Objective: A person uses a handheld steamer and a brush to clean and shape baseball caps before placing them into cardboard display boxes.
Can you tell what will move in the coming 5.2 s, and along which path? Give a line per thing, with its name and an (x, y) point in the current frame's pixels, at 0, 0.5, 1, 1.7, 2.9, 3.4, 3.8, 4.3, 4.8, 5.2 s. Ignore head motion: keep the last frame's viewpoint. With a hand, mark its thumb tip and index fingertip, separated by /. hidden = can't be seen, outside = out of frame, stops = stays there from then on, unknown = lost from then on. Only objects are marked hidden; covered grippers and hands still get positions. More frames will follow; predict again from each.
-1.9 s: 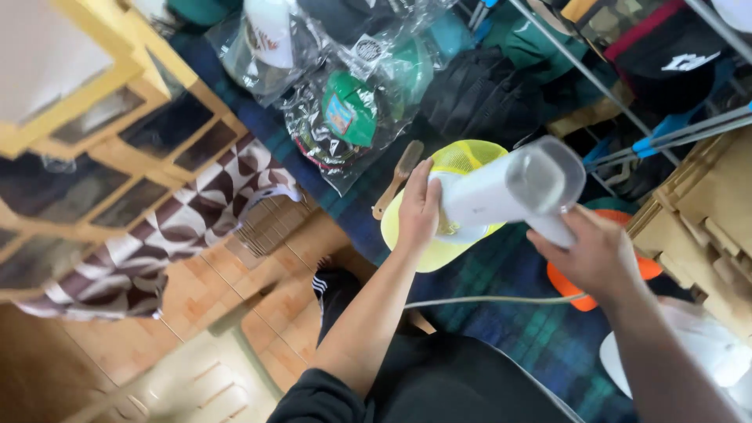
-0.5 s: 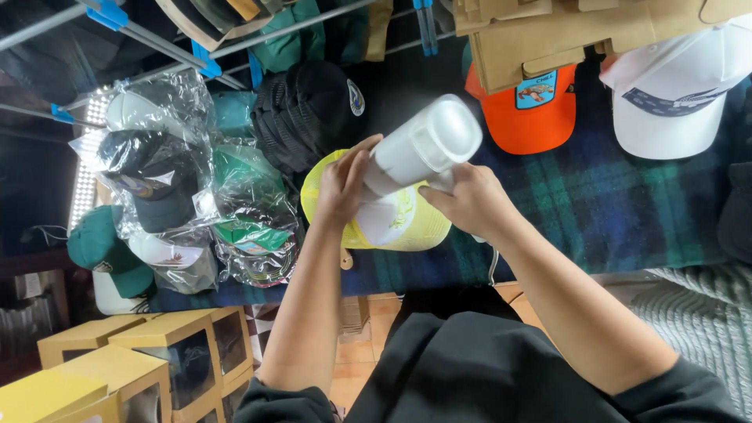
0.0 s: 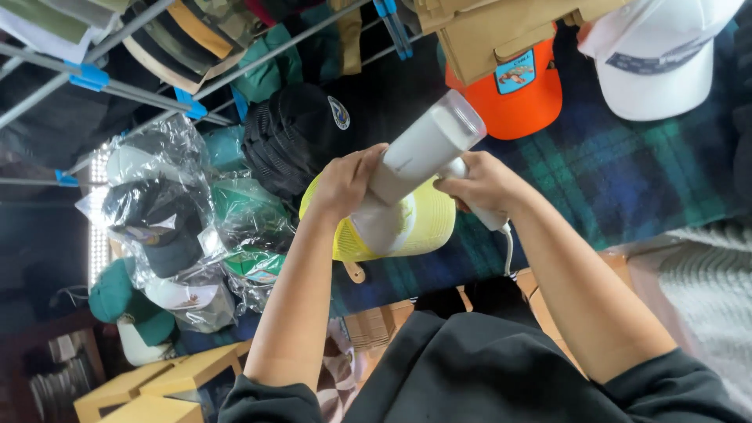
white handheld steamer: (430, 150) (455, 182) (441, 270) (436, 279) (439, 148) (411, 120) (457, 173) (441, 267) (441, 265) (459, 203)
yellow and white mesh cap: (382, 217) (376, 222) (378, 215) (382, 210) (373, 186) (371, 187) (370, 194) (375, 209) (376, 210) (374, 201)
left hand: (374, 150)/(385, 143) (399, 165)/(408, 160) (400, 168)/(407, 166) (378, 163)/(382, 160) (349, 159)/(347, 149) (350, 161)/(346, 148) (357, 172)/(356, 156) (362, 182)/(359, 159) (366, 188)/(361, 161) (367, 188)/(362, 160)
right hand: (440, 184)/(445, 178) (449, 214)/(453, 223) (422, 287)/(417, 286) (412, 286)/(402, 292) (444, 177)/(443, 178) (429, 145)/(426, 145) (462, 210)/(455, 207) (420, 284)/(413, 286) (419, 279)/(409, 278) (453, 232)/(449, 237)

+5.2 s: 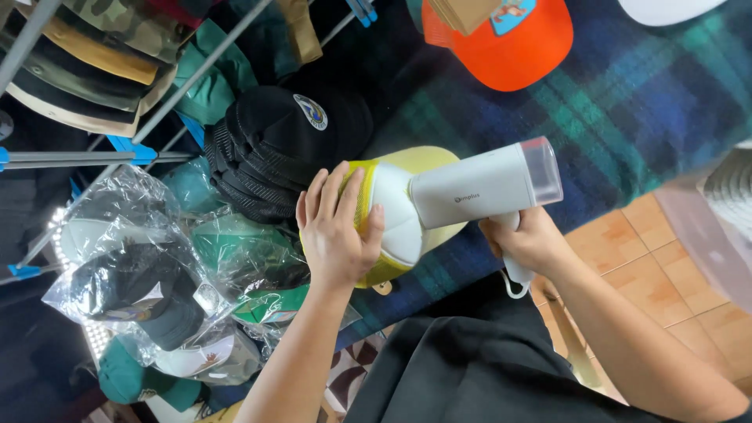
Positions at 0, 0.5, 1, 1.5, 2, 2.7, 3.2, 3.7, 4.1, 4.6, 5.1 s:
white handheld steamer: (485, 188) (421, 114) (449, 110) (466, 117) (500, 157) (511, 229) (483, 288) (524, 180) (514, 127) (483, 138) (467, 152)
yellow and white mesh cap: (390, 217) (377, 195) (369, 194) (375, 207) (376, 219) (381, 226) (388, 227) (366, 240) (392, 208) (393, 222) (372, 262)
wooden-handled brush: (382, 287) (382, 287) (382, 287) (382, 287) (382, 287) (382, 287) (382, 287) (382, 287) (382, 287) (382, 287) (335, 258)
left hand: (378, 204)/(361, 171) (374, 197)/(358, 163) (367, 199)/(355, 167) (376, 204)/(360, 168) (379, 206)/(362, 172) (378, 209)/(363, 175) (377, 210)/(362, 177) (375, 245)/(368, 220) (457, 242)/(450, 234) (405, 276)/(401, 268) (363, 270)/(329, 258)
right hand: (487, 224)/(483, 230) (451, 143)/(434, 138) (468, 145)/(478, 145) (471, 160)/(500, 140) (496, 202)/(528, 189) (484, 256)/(508, 249) (468, 307)/(480, 323) (509, 216)/(519, 227) (503, 154)/(508, 157) (504, 178)/(508, 179) (327, 252)/(305, 222)

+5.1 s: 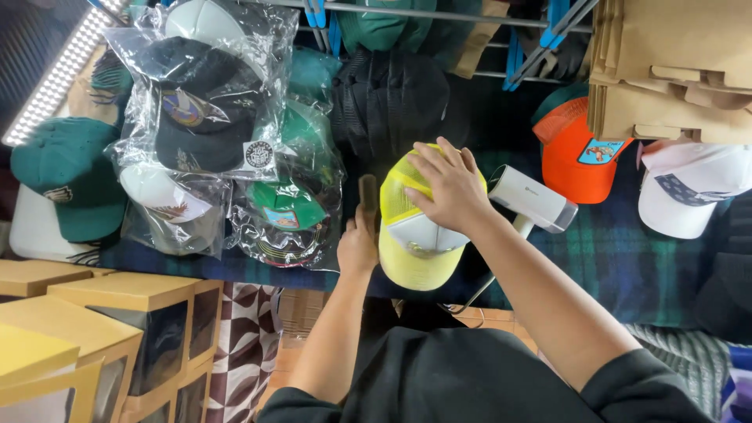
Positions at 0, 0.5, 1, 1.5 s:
wooden-handled brush: (368, 206) (329, 197) (301, 206) (426, 170)
left hand: (373, 233)/(356, 204) (362, 226)/(361, 197) (359, 222)/(358, 193) (402, 188)/(407, 182)
right hand: (411, 187)/(409, 156) (438, 178)/(443, 149) (425, 206)/(465, 156) (429, 229)/(471, 153)

